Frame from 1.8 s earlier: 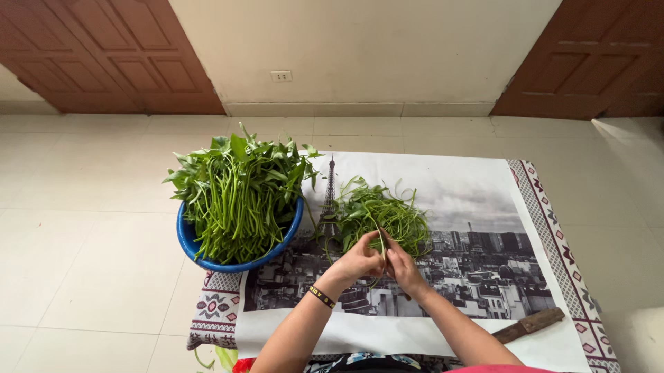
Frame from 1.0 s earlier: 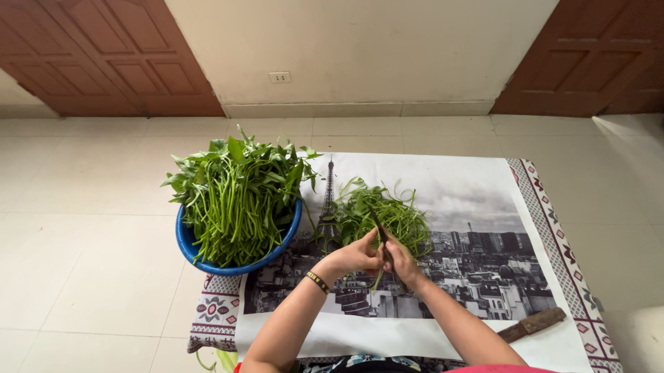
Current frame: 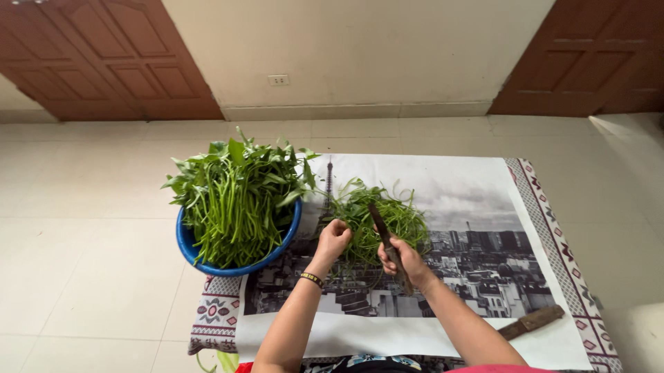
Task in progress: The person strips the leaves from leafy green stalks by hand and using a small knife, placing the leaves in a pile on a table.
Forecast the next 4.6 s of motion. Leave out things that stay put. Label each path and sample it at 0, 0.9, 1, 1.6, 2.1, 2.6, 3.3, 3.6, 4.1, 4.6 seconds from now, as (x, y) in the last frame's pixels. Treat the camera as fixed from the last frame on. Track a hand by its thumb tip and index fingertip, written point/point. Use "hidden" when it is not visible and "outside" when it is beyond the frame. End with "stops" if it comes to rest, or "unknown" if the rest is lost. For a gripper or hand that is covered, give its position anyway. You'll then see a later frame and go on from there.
small dark knife: (389, 246) (376, 252) (376, 251) (372, 246) (374, 243) (388, 242) (372, 253) (374, 251) (379, 236) (384, 249)
leafy green stalk: (328, 205) (373, 218) (373, 219) (371, 225) (369, 233) (383, 235) (363, 218) (368, 218) (376, 235) (357, 220)
left hand: (349, 229)/(348, 228) (369, 226)/(373, 230) (370, 229)/(373, 234) (369, 250)/(373, 242) (369, 259)/(368, 231) (380, 271)/(384, 233) (361, 235)/(362, 234) (366, 238)/(366, 239) (376, 253)/(375, 226) (359, 233)/(361, 232)
right hand: (393, 241)/(376, 230) (386, 268)/(378, 240) (385, 266)/(378, 238) (380, 259)/(373, 233) (378, 247)/(374, 226) (387, 231)/(381, 240) (377, 264)/(374, 239) (378, 260)/(372, 232) (383, 239)/(375, 224) (386, 244)/(373, 244)

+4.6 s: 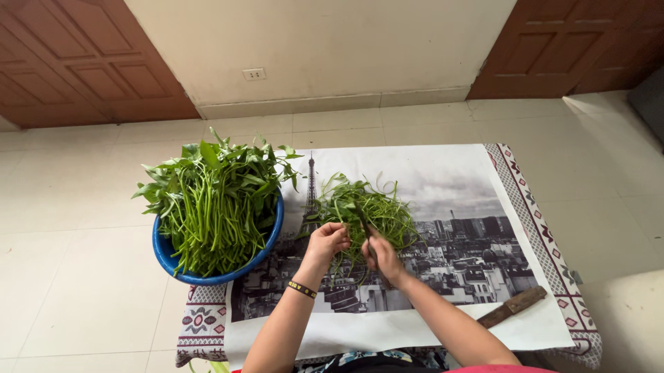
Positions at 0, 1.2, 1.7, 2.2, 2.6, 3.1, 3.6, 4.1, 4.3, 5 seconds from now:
small dark knife: (370, 242) hidden hidden (384, 218) (366, 240) (376, 236) (373, 236) (372, 243) (379, 235) (361, 235)
leafy green stalk: (341, 216) (365, 212) (364, 222) (368, 225) (358, 215) (368, 226) (363, 225) (354, 221) (359, 223) (353, 210)
left hand: (344, 228)/(346, 227) (364, 235)/(357, 194) (359, 239)/(361, 236) (366, 240)/(367, 243) (357, 224)/(359, 224) (366, 249)/(366, 224) (363, 250)/(363, 225) (353, 230)/(357, 216) (350, 236)/(353, 235) (353, 228)/(356, 225)
right hand: (372, 238)/(360, 238) (374, 212)/(369, 197) (402, 232)/(396, 209) (375, 225)/(371, 216) (370, 250)/(365, 224) (378, 237)/(371, 217) (375, 237)/(367, 217) (375, 233)/(358, 225) (380, 222)/(378, 240) (365, 245)/(358, 218)

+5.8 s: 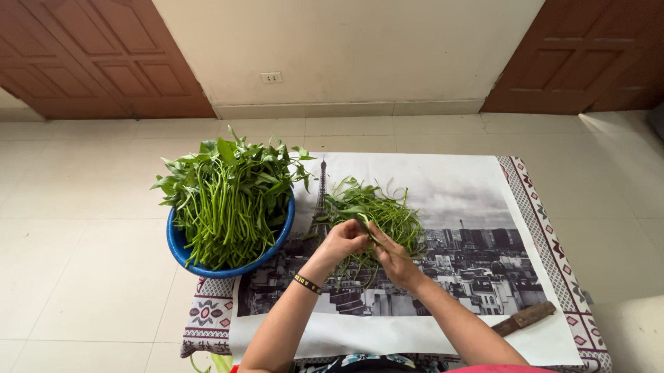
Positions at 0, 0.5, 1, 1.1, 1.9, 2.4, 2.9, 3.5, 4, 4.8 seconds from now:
small dark knife: (371, 237) (389, 237) (388, 239) (388, 240) (369, 252) (372, 255) (370, 255) (378, 251) (385, 250) (392, 238)
leafy green stalk: hidden hidden (192, 199) (194, 196) (363, 202) (365, 204) (368, 218) (367, 234) (374, 240) hidden
left hand: (368, 238)/(370, 232) (368, 241)/(367, 223) (195, 214)/(187, 218) (198, 216)/(195, 220) (360, 227)/(363, 225) (362, 228)/(365, 228) (361, 245)/(365, 242) (366, 260)/(366, 235) (370, 256)/(367, 226) (198, 208)/(199, 211)
right hand: (378, 247)/(370, 224) (387, 229)/(383, 237) (388, 233)/(384, 222) (388, 234)/(383, 223) (379, 265)/(370, 241) (381, 269)/(371, 240) (377, 267)/(369, 240) (379, 248)/(372, 229) (382, 231)/(377, 233) (392, 231)/(387, 220)

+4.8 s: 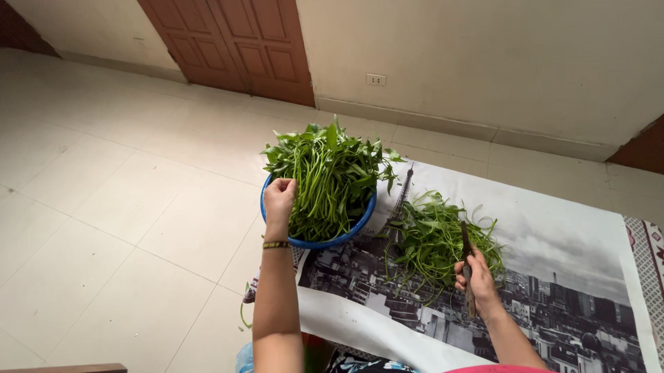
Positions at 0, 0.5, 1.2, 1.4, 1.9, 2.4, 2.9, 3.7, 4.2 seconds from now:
small dark knife: (468, 264) (469, 270) (447, 287) (447, 289) (444, 275) (449, 277) (454, 275) (467, 269) (452, 287)
leafy green stalk: (297, 164) (368, 176) (450, 235) (450, 237) (446, 244) (443, 250) (447, 259) (450, 264) (432, 235)
left hand: (294, 179)/(293, 182) (354, 211)/(354, 205) (437, 247)/(443, 247) (438, 248)/(443, 249) (436, 253)/(442, 256) (438, 274)/(437, 258) (439, 285)/(445, 257) (440, 291)/(446, 286) (428, 251)/(431, 252)
right hand: (471, 257)/(466, 243) (472, 263)/(469, 246) (446, 298)/(445, 266) (446, 299)/(445, 267) (446, 287)/(445, 257) (450, 279)/(448, 253) (456, 270)/(451, 250) (462, 252)/(457, 262) (450, 283)/(448, 264)

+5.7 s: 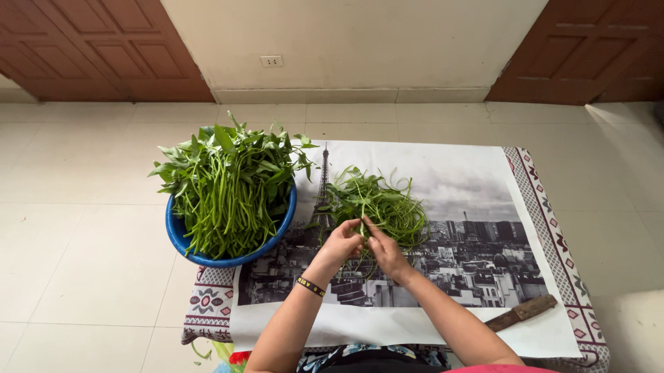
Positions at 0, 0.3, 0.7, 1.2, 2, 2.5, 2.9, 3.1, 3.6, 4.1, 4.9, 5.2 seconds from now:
small dark knife: (370, 238) (372, 240) (371, 237) (375, 244) (380, 239) (364, 243) (372, 240) (366, 231) (399, 222) (399, 200) (373, 223) (378, 224)
leafy green stalk: (362, 220) (363, 229) (364, 229) (350, 220) (355, 222) (358, 216) (366, 222) (358, 218) (361, 209) (389, 224) (367, 203) (369, 206)
left hand: (362, 238)/(362, 222) (359, 245)/(360, 223) (361, 248)/(363, 220) (352, 228)/(352, 210) (353, 234)/(355, 234) (357, 233)/(359, 230) (367, 255)/(366, 218) (361, 227)/(364, 220) (358, 222)/(354, 206) (388, 228)/(392, 229) (365, 210)/(369, 205) (371, 221)/(372, 213)
right hand: (371, 240)/(366, 217) (372, 236)/(365, 214) (373, 233)/(365, 212) (377, 235)/(359, 229) (382, 229)/(366, 228) (369, 251)/(361, 222) (375, 238)/(368, 212) (373, 244)/(365, 217) (395, 233)/(393, 204) (387, 204)/(388, 186) (382, 237)/(375, 210) (383, 232)/(376, 206)

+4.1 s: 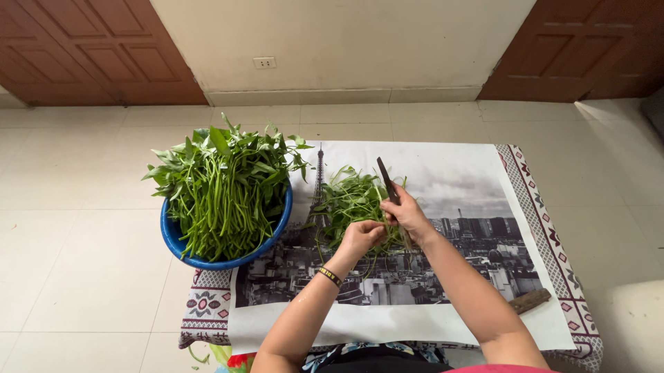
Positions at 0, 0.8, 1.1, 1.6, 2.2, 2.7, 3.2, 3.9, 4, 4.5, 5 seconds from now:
small dark knife: (393, 199) (367, 222) (373, 223) (376, 221) (380, 220) (391, 221) (366, 238) (387, 240) (376, 249) (367, 247) (367, 237)
leafy green stalk: (384, 223) (361, 203) (363, 205) (370, 209) (372, 224) hidden hidden hidden hidden hidden hidden
leafy green stalk: hidden hidden hidden hidden hidden (212, 177) (302, 186) (361, 198) (360, 201) (368, 202) (368, 209)
left hand: (383, 227)/(387, 228) (360, 209)/(363, 204) (366, 220)/(367, 212) (368, 229)/(370, 218) (373, 242)/(376, 206) (220, 193)/(214, 196) (308, 208)/(303, 207) (358, 221)/(362, 222) (355, 214)/(361, 217) (360, 217)/(366, 219) (360, 231)/(365, 228)
right hand: (381, 203)/(382, 185) (376, 237)/(370, 209) (378, 231)/(371, 205) (383, 231)/(372, 209) (383, 216)/(373, 213) (391, 216)/(390, 205) (367, 229)/(349, 216) (387, 240)/(377, 217) (378, 255)/(367, 228) (377, 259)/(367, 231) (374, 248)/(367, 221)

